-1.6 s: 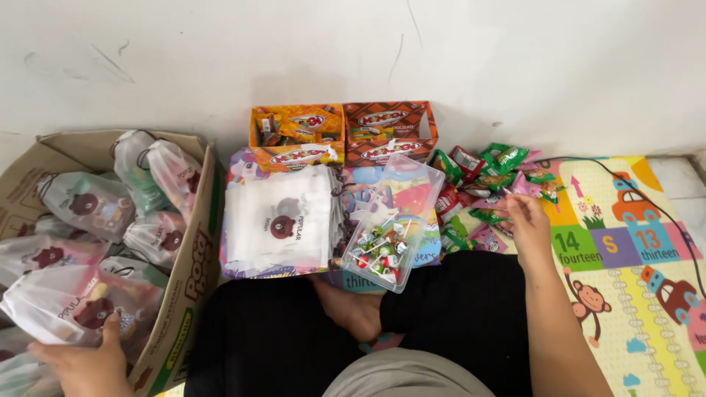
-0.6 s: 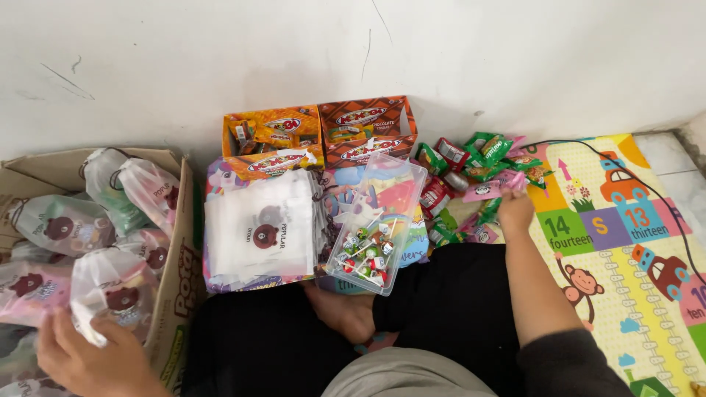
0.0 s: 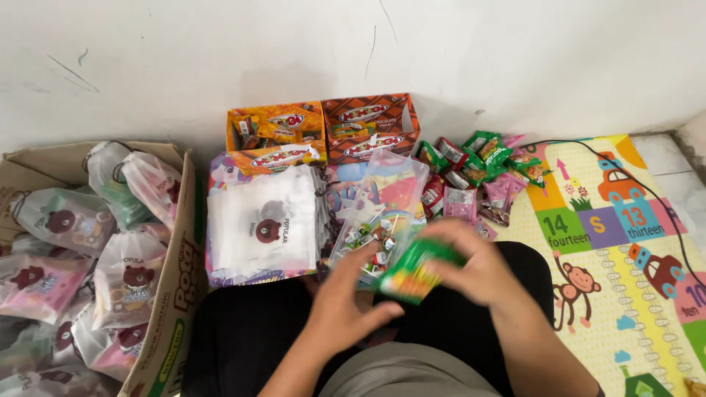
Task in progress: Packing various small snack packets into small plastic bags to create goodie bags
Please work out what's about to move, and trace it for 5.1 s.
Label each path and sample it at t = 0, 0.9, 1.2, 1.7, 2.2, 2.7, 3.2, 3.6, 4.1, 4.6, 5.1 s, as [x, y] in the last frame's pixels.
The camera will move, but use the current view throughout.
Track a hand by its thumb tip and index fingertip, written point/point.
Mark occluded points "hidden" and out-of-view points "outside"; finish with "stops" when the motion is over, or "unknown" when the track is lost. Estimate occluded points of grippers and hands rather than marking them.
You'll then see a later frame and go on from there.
green Garuda Rosta packet: [417, 271] [402, 229] [400, 176] [390, 166] [395, 170] stops
brown panda snack packet: hidden hidden hidden hidden hidden [432, 194] [432, 194] [449, 190] [458, 172] [373, 252] [377, 263]
left hand: [396, 307]/[374, 250] [378, 286]/[357, 246] [369, 282]/[355, 251] [368, 281]/[365, 259] [356, 278]/[352, 258] [362, 281]/[362, 265] [364, 282]/[365, 267] [361, 281]/[363, 267] [358, 271]/[359, 257] [377, 268]/[378, 248] [386, 278]/[373, 261]
right hand: [430, 263]/[427, 235] [400, 244]/[410, 215] [399, 192]/[417, 159] [394, 180]/[404, 143] [474, 196]/[476, 192] [425, 221]/[418, 199] [417, 243]/[411, 214] [455, 209]/[450, 197] [470, 180]/[470, 181] [401, 286]/[397, 268] [396, 272]/[398, 245]

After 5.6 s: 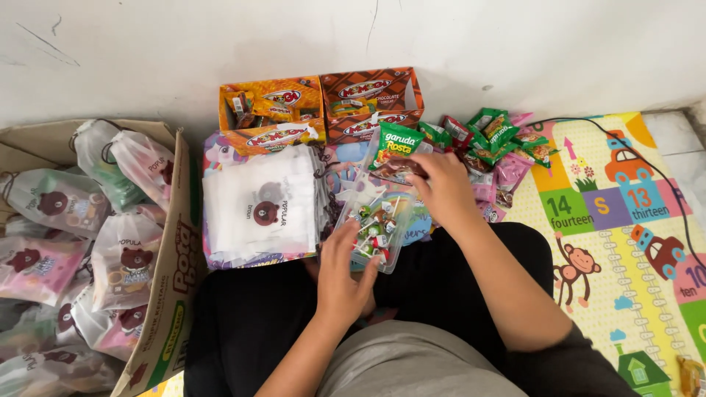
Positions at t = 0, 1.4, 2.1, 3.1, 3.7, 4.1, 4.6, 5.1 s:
orange Momogi snack packet: hidden hidden hidden [368, 175] [385, 264] [392, 191] [378, 180] [383, 185]
left hand: [378, 257]/[356, 223] [392, 269]/[383, 228] [262, 110]/[242, 101] [361, 201]/[338, 177] [375, 251]/[370, 248] [336, 236]/[325, 222] [317, 234]/[308, 219] [319, 234]/[303, 216]
right hand: [407, 177]/[409, 159] [480, 182]/[479, 179] [468, 189]/[468, 185] [422, 208]/[420, 185] [382, 282]/[380, 237] [396, 204]/[401, 183] [388, 191]/[389, 177] [391, 193]/[393, 178]

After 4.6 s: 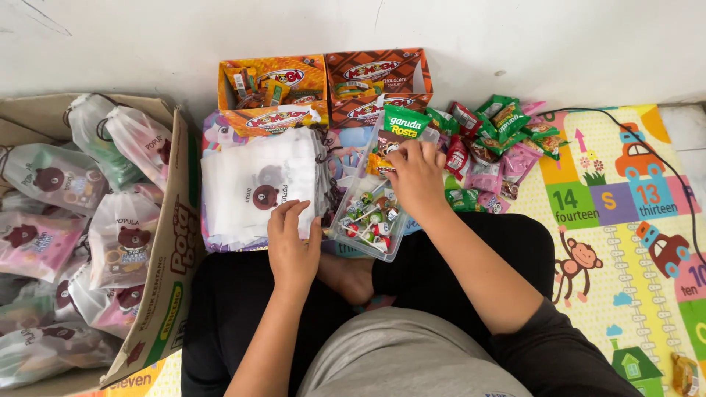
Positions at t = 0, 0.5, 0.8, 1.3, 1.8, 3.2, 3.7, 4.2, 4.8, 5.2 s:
green Garuda Rosta packet: [404, 126] [404, 126] [404, 126] [404, 126] [404, 126] [404, 126] [402, 123] [434, 134] [399, 193] [342, 198]
orange Momogi snack packet: [381, 165] [385, 171] [390, 179] stops
frosted drawstring bag with bear print: [263, 193] [263, 193] [263, 192] [291, 184] [331, 202] [332, 183] [324, 183] [336, 184] [314, 166] [338, 184]
left hand: [316, 219]/[307, 203] [318, 219]/[302, 200] [320, 221]/[305, 201] [326, 231]/[320, 220] [372, 242]/[367, 227] [325, 232]/[333, 205] [324, 219]/[315, 169] [339, 223]/[323, 170] [360, 227]/[361, 179] [389, 252]/[410, 218]
right hand: [390, 177]/[391, 163] [394, 180]/[396, 164] [400, 217]/[402, 208] [386, 238]/[384, 223] [379, 230]/[386, 205] [382, 212]/[374, 211] [404, 128]/[405, 106] [438, 141]/[468, 117] [401, 205]/[407, 187] [378, 224]/[379, 218]

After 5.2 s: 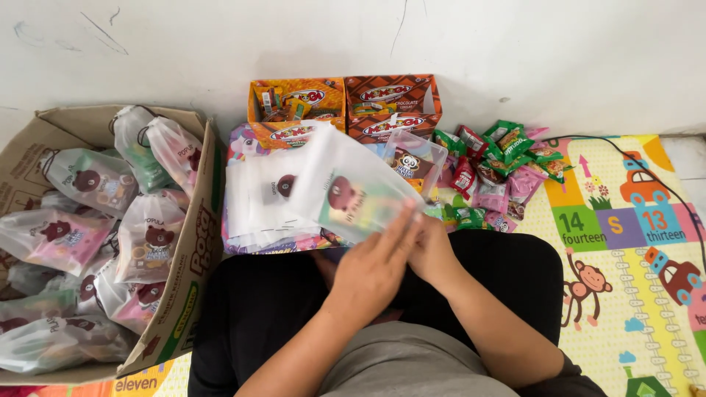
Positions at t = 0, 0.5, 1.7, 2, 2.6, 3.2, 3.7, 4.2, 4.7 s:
green Garuda Rosta packet: [355, 204] [372, 205] [296, 221] [315, 189] [325, 185] [343, 188] [353, 192] [355, 193] [362, 191]
brown panda snack packet: [410, 167] [410, 167] [404, 165] [403, 165] [444, 151] [427, 155] [409, 173] [394, 175] [379, 175]
frosted drawstring bag with bear print: [353, 190] [385, 213] [305, 203] [320, 164] [335, 167] [354, 175] [368, 180] [377, 181] [378, 181]
left hand: [399, 250]/[419, 218] [321, 196]/[313, 184] [278, 226]/[282, 218] [293, 192]/[297, 179] [317, 189]/[312, 173] [339, 197]/[329, 180] [354, 202]/[345, 190] [359, 198]/[351, 190] [373, 213]/[360, 183]
right hand: [388, 230]/[389, 224] [401, 235]/[399, 223] [410, 169]/[409, 159] [399, 184]/[408, 152] [436, 156]/[457, 141] [416, 175]/[432, 158] [408, 182]/[434, 174] [408, 179]/[424, 161] [396, 186]/[413, 168]

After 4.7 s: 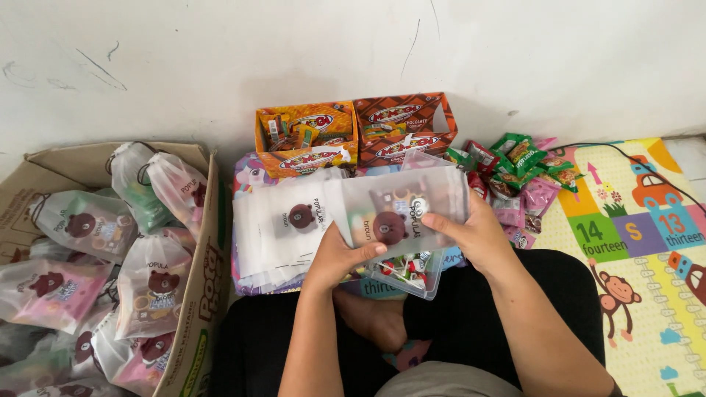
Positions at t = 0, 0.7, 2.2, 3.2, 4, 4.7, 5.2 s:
green Garuda Rosta packet: [384, 224] [378, 225] [329, 216] [362, 229] [379, 230] hidden hidden
brown panda snack packet: [402, 206] [376, 218] [304, 205] [340, 219] [360, 227] [370, 247] [371, 245]
orange Momogi snack packet: hidden hidden [417, 213] [474, 217] [408, 208] [381, 229] [380, 223]
frosted drawstring bag with bear print: [399, 212] [394, 218] [339, 198] [378, 223] [386, 227] stops
left hand: [399, 249]/[378, 214] [401, 254]/[381, 209] [293, 224]/[304, 202] [355, 243]/[344, 218] [370, 252]/[361, 214] [372, 268]/[369, 198] [357, 246]/[355, 182]
right hand: [420, 217]/[435, 196] [416, 237]/[417, 216] [419, 224]/[419, 209] [487, 209]/[478, 224] [442, 220]/[445, 214] [411, 247]/[417, 234] [411, 240]/[402, 230]

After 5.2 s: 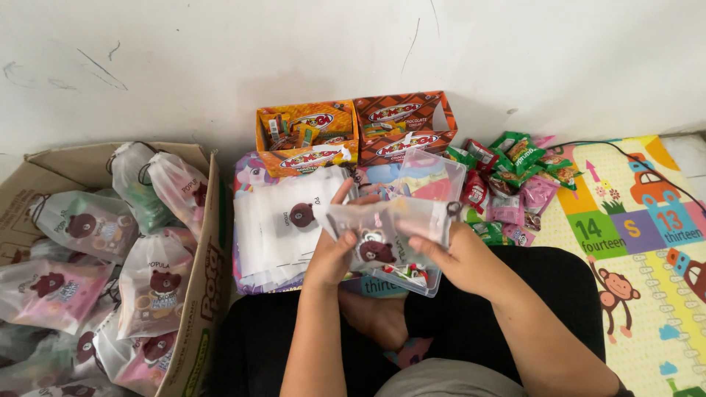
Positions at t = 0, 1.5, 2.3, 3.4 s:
green Garuda Rosta packet: hidden [352, 259] [344, 219] [366, 213]
brown panda snack packet: [372, 243] hidden [316, 219] [338, 212]
orange Momogi snack packet: [381, 221] [329, 242] hidden hidden
frosted drawstring bag with bear print: [388, 229] [345, 254] [351, 205] [373, 194]
left hand: [358, 244]/[355, 180] [307, 234]/[320, 209] [325, 216]/[324, 219] [338, 218]/[346, 215]
right hand: [411, 238]/[402, 228] [400, 238]/[395, 223] [482, 183]/[483, 166] [463, 209]/[459, 166]

